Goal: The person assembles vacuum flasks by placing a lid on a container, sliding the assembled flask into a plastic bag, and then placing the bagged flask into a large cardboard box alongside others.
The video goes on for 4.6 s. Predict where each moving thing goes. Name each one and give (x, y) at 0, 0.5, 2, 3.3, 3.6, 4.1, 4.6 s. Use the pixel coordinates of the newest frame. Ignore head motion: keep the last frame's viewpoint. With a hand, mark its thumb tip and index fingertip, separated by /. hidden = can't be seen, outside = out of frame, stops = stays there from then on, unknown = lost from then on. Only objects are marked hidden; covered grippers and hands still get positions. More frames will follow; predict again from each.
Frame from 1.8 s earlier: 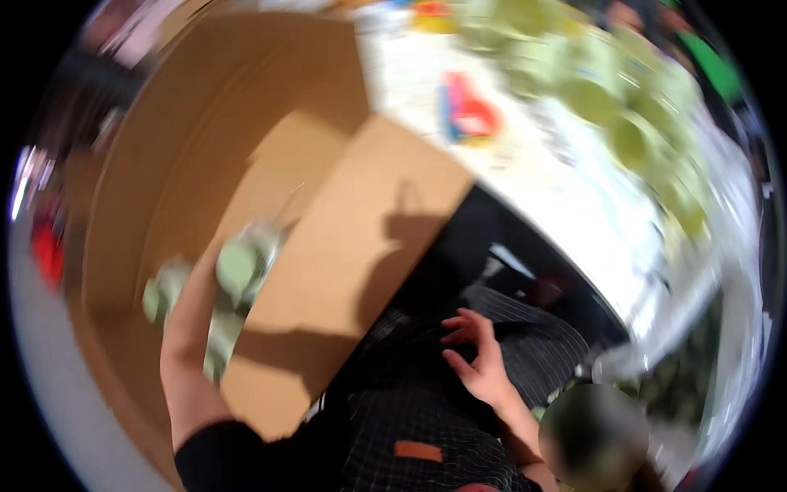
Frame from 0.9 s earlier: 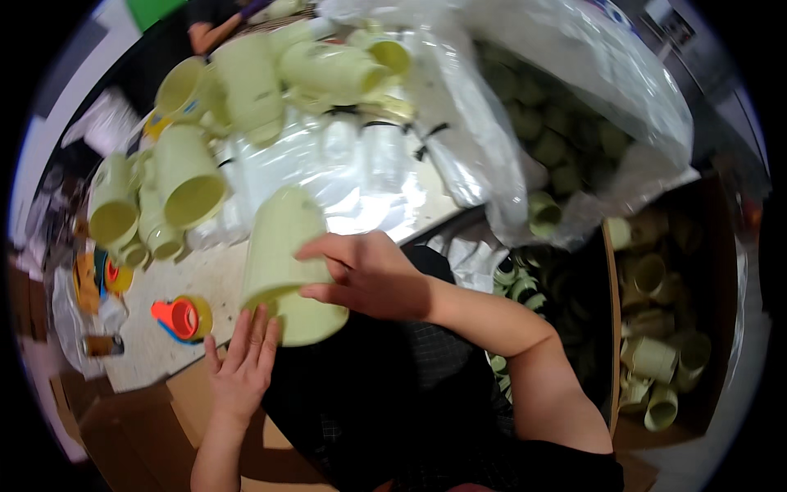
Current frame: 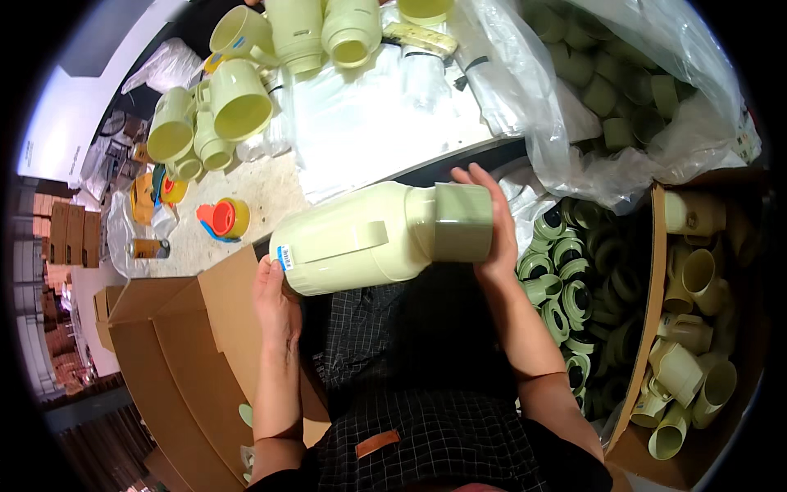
pale green flask body: (354, 239) (315, 253) (391, 317) (401, 274) (401, 274) (381, 278) (220, 362)
green cup lid: (462, 223) (417, 312) hidden hidden hidden hidden (209, 389)
green base ring: hidden hidden (429, 289) (430, 241) (430, 241) (394, 215) hidden
clear plastic bag: hidden hidden hidden (409, 180) (420, 187) (399, 240) (223, 359)
left hand: (272, 258)/(284, 255) (235, 240)/(238, 240) (372, 324)/(355, 283) (385, 156)/(401, 169) (362, 179)/(360, 192) (347, 333)/(328, 304) (212, 410)/(212, 406)
right hand: (489, 205)/(466, 169) (423, 303)/(413, 278) (418, 324)/(420, 270) (422, 174)/(427, 169) (482, 174)/(484, 170) (413, 334)/(413, 297) (345, 382)/(311, 349)

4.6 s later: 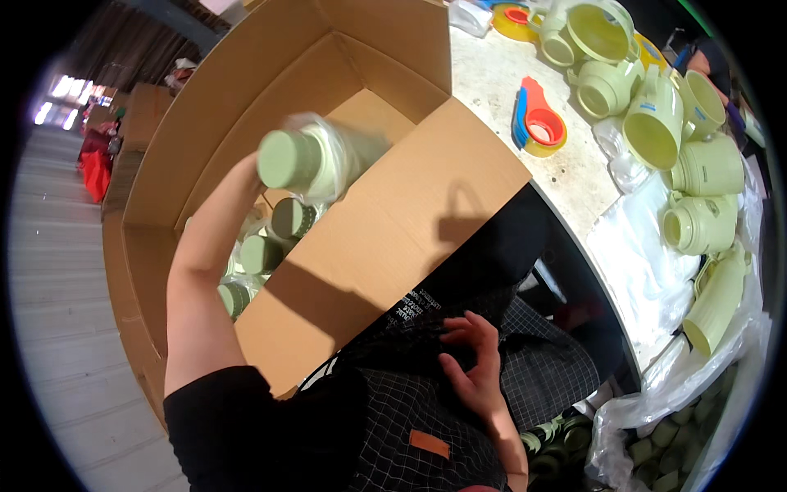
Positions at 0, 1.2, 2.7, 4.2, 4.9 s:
pale green flask body: (330, 157) hidden hidden (327, 194) (327, 194)
pale green flask body: (717, 299) (546, 360) (564, 353) (553, 390) (560, 391)
green cup lid: (285, 159) hidden hidden (322, 193) (322, 193)
left hand: (259, 175)/(260, 168) (575, 357)/(588, 342) (610, 321)/(622, 293) (527, 366)/(542, 345) (554, 417)/(583, 393)
right hand: (437, 359)/(462, 314) (640, 396)/(645, 403) (501, 448)/(493, 444) (587, 440)/(603, 395) (607, 375)/(571, 362)

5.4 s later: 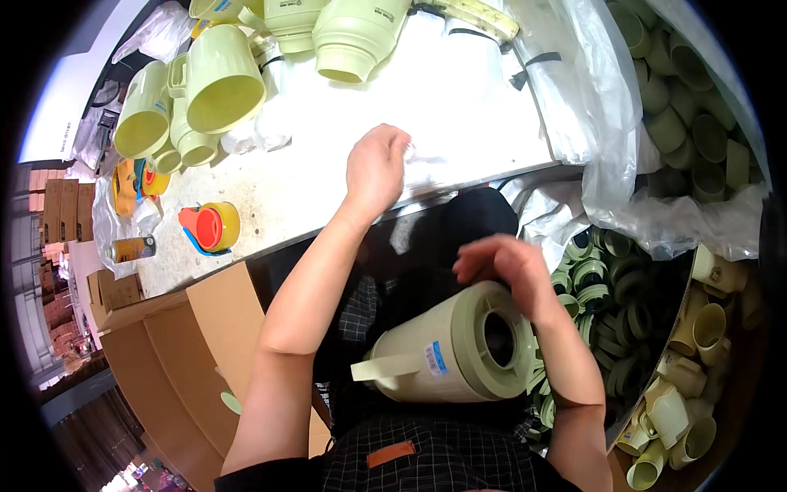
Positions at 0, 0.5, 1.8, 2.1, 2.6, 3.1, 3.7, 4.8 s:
pale green flask body: (437, 353) (437, 353) (395, 384) (227, 400) (211, 341) (199, 346) stops
pale green flask body: (358, 34) (358, 34) (358, 34) (358, 34) (358, 34) (374, 5) (428, 353) (337, 316)
green cup lid: hidden hidden hidden (262, 477) (206, 351) (198, 346) stops
green base ring: (494, 339) (494, 339) (431, 361) (196, 330) hidden hidden hidden hidden
clear plastic bag: (416, 160) (487, 192) (463, 325) (242, 346) (227, 322) (221, 331) hidden hidden
left hand: (400, 138)/(402, 146) (454, 205)/(444, 184) (389, 391)/(362, 348) (263, 401)/(243, 383) (222, 316)/(228, 314) (189, 354)/(180, 363) (343, 338)/(348, 343) (224, 284)/(270, 284)
right hand: (484, 257)/(463, 253) (477, 211)/(473, 215) (463, 357)/(471, 329) (367, 414)/(340, 358) (394, 374)/(375, 352) (335, 57)/(418, 37) (631, 174)/(649, 161) (439, 399)/(454, 373)

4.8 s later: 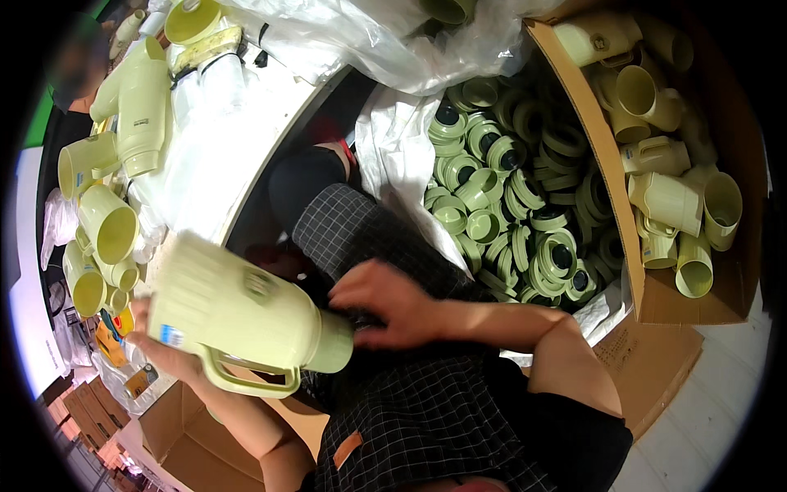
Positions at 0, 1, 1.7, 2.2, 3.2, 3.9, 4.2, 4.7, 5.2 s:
pale green flask body: (236, 314) (299, 295) (299, 331) (306, 312) (317, 287) (303, 280) (250, 312) (334, 464) (329, 472)
green cup lid: (327, 342) (318, 367) (304, 368) (296, 369) hidden (307, 365) (317, 432) (326, 471) (325, 476)
green base ring: hidden (390, 221) (323, 266) (311, 242) (338, 250) (303, 236) (198, 280) hidden hidden
clear plastic bag: hidden hidden hidden hidden (274, 156) (290, 244) (230, 301) (336, 461) (324, 468)
left hand: (141, 324)/(161, 309) (264, 339)/(263, 316) (298, 338)/(291, 318) (352, 344)/(305, 308) (229, 174)/(243, 172) (282, 314)/(232, 290) (294, 386)/(270, 378) (342, 478)/(352, 469) (326, 485)/(323, 491)
right hand: (357, 334)/(336, 303) (405, 216)/(408, 181) (328, 322)/(302, 270) (287, 280)/(290, 230) (270, 178)/(274, 169) (360, 257)/(353, 247) (344, 367)/(305, 329) (326, 400)/(296, 402) (168, 153)/(176, 106)

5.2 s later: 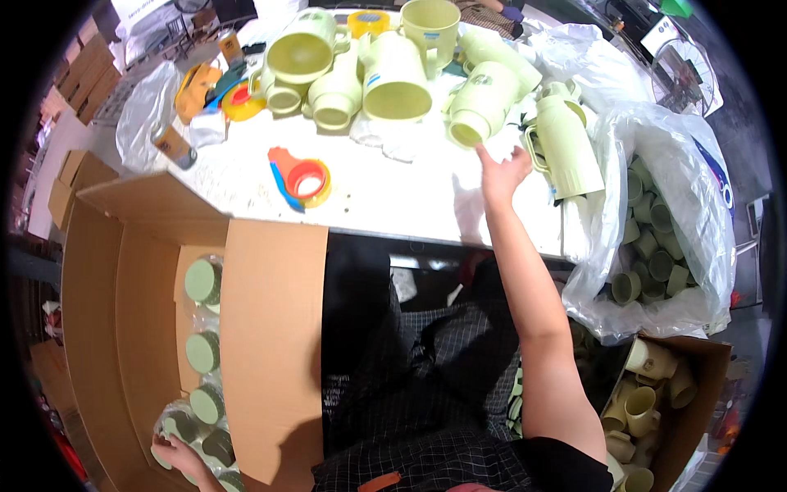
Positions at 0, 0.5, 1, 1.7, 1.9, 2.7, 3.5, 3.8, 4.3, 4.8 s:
pale green flask body: (483, 101) (479, 194) (441, 287) (447, 284) (477, 295) (486, 340) (420, 256) (457, 318) (433, 291) (355, 258)
green cup lid: hidden hidden hidden (596, 288) (512, 301) hidden (426, 354) hidden hidden hidden
left hand: (169, 434)/(157, 433) (372, 231)/(358, 198) (365, 275)/(376, 268) (364, 265)/(377, 259) (368, 267)/(379, 259) (477, 261)/(470, 270) (359, 273)/(346, 251) (395, 304)/(405, 281) (379, 284)/(383, 271) (341, 252)/(355, 241)
right hand: (475, 147)/(511, 143) (520, 220)/(520, 207) (617, 265)/(631, 275) (604, 284)/(598, 284) (556, 292)/(533, 273) (503, 389)/(509, 388) (464, 375)/(469, 371) (463, 384)/(466, 386) (450, 370)/(455, 371) (450, 373)/(456, 374)

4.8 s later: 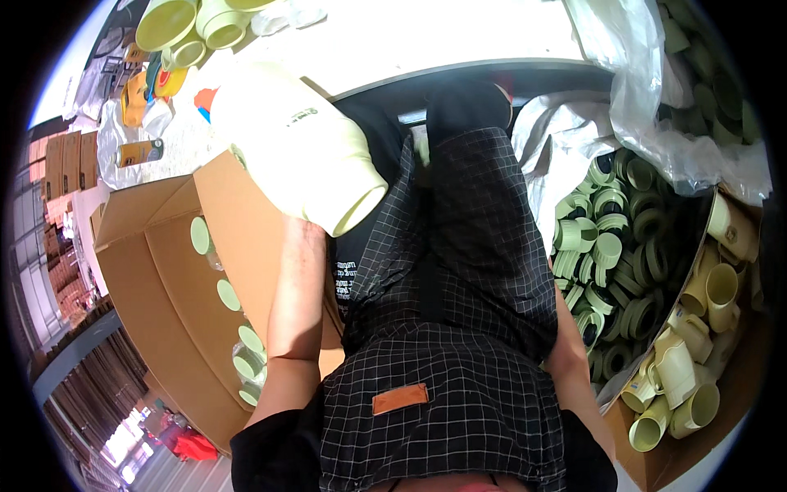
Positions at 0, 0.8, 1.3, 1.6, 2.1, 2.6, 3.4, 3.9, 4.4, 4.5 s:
pale green flask body: (295, 141) (369, 153) (365, 119) (425, 172) (459, 205) (470, 224) (460, 219) (468, 232) (468, 227) (477, 236)
green cup lid: hidden hidden hidden (467, 318) (417, 278) (402, 274) (380, 268) (378, 261) (375, 252) (377, 262)
green base ring: hidden hidden hidden hidden hidden (532, 189) (542, 174) (535, 199) (554, 212) (550, 218)
left hand: (288, 141)/(307, 120) (346, 167)/(362, 157) (347, 146)/(361, 130) (378, 157)/(380, 133) (395, 224)/(400, 196) (425, 222)/(438, 194) (469, 284)/(461, 228) (441, 258)/(436, 213) (453, 270)/(461, 244) (477, 154)/(476, 148)
right hand: (510, 233)/(518, 233) (560, 241)/(579, 225) (603, 233)/(603, 239) (513, 293)/(525, 284) (531, 253)/(543, 252) (534, 265)/(544, 193) (538, 206)/(540, 164) (527, 222)/(529, 171) (561, 189)/(529, 130) (555, 185)/(519, 125)

